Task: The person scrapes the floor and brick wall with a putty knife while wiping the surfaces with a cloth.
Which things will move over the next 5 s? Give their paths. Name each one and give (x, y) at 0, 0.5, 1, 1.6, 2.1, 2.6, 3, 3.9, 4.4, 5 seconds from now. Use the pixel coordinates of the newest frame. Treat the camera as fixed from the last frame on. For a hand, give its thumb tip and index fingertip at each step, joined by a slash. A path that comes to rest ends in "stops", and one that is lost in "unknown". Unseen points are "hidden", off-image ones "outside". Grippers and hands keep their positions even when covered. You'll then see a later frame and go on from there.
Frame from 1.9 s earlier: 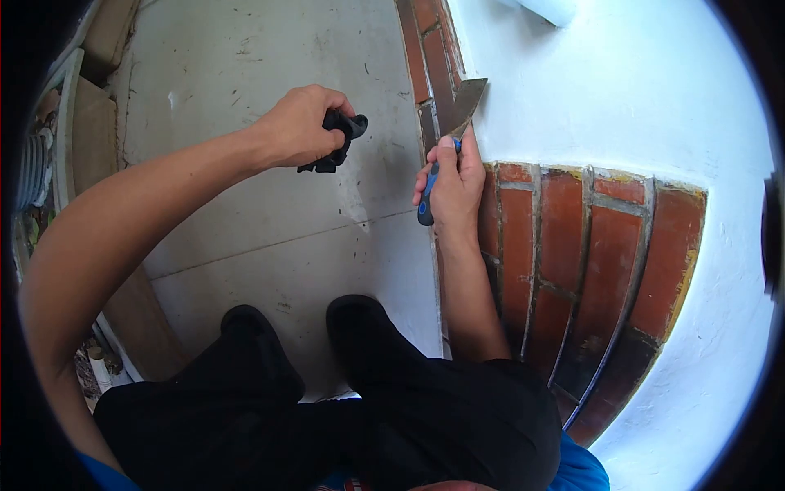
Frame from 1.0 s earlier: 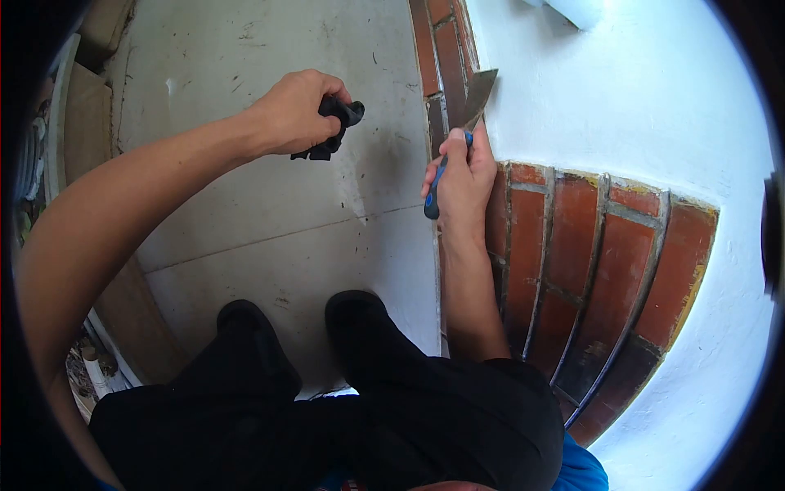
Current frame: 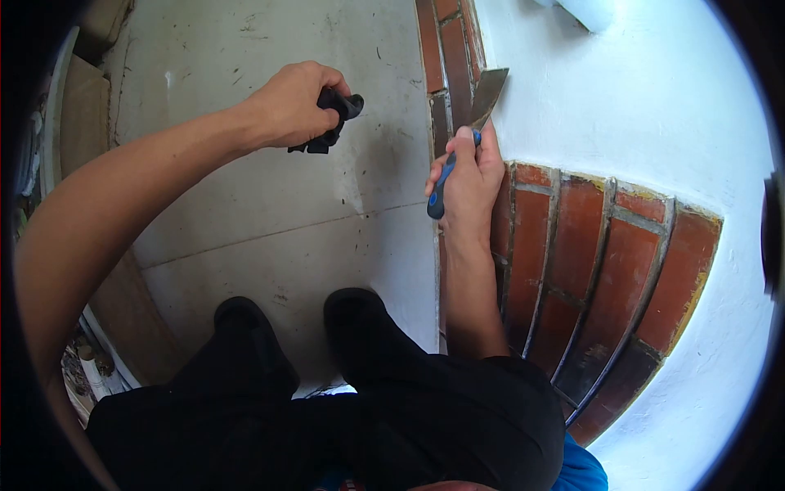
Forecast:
putty knife with blue and black handle: (469, 139) (469, 135) (470, 137) (468, 141) (467, 139) (465, 134) (467, 141) (461, 144) (463, 134) (460, 122)
right hand: (463, 128)/(457, 125) (463, 127)/(459, 117) (463, 131)/(458, 123) (462, 128)/(467, 111) (460, 125)/(483, 103) (456, 125)/(479, 101) (459, 128)/(480, 104) (454, 131)/(473, 108) (454, 125)/(473, 101) (453, 117)/(476, 96)

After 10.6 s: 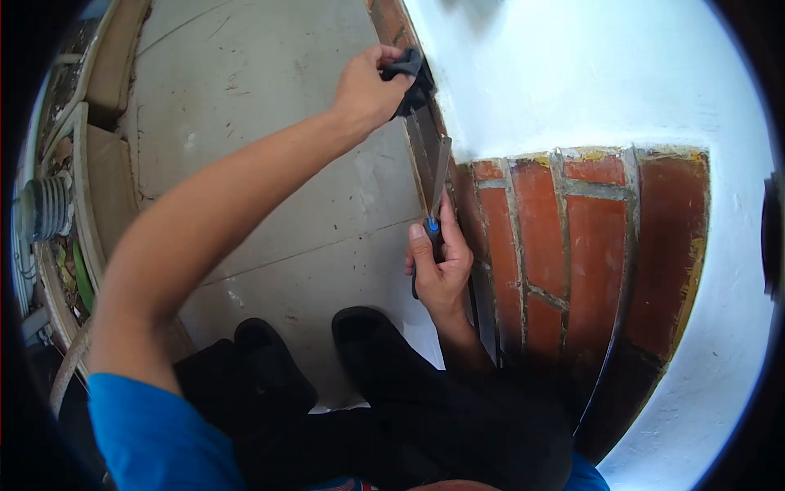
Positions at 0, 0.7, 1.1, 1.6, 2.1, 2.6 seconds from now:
putty knife with blue and black handle: (432, 221) (428, 223) (432, 225) (406, 245) (436, 241) (434, 231)
black cloth: (411, 81) (421, 110) (422, 94) (432, 129) (387, 221) (402, 233)
left hand: (406, 78)/(398, 61) (420, 108)/(417, 95) (420, 97)/(418, 80) (432, 142)/(432, 120) (406, 205)/(405, 208) (448, 204)/(427, 222)
right hand: (413, 229)/(436, 187) (406, 239)/(434, 197) (406, 240)/(433, 199) (392, 267)/(408, 217) (434, 226)/(443, 196) (443, 212)/(425, 207)

